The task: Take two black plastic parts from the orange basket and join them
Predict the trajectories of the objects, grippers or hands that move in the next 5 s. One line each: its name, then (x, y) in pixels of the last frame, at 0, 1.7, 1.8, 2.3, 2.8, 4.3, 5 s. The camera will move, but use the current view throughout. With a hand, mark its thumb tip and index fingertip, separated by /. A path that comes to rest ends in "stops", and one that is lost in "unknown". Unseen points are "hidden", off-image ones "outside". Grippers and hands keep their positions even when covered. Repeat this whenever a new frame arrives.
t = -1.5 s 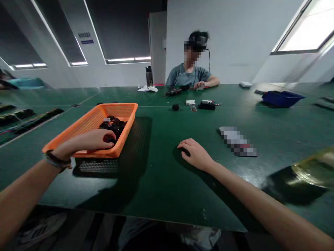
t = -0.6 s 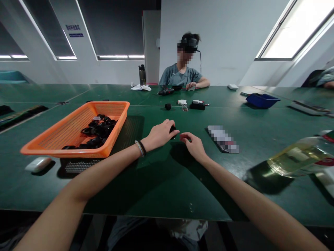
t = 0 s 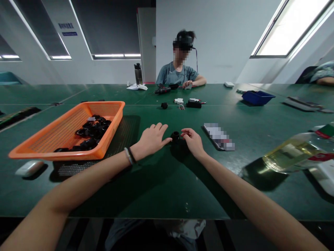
black round plastic part: (175, 137) (178, 136) (177, 137) (170, 133) (171, 133) (161, 138) (162, 137)
black round plastic part: hidden (103, 110) (115, 109) (156, 133) (154, 135) (156, 137) (157, 137)
left hand: (171, 140)/(167, 128) (110, 111)/(109, 105) (119, 111)/(119, 106) (160, 136)/(159, 127) (158, 140)/(156, 132) (157, 140)/(154, 139) (157, 139)/(158, 137)
right hand: (184, 135)/(181, 132) (173, 142)/(175, 133) (173, 141)/(175, 134) (167, 137)/(169, 131) (167, 137)/(169, 131) (163, 144)/(161, 135) (164, 142)/(162, 134)

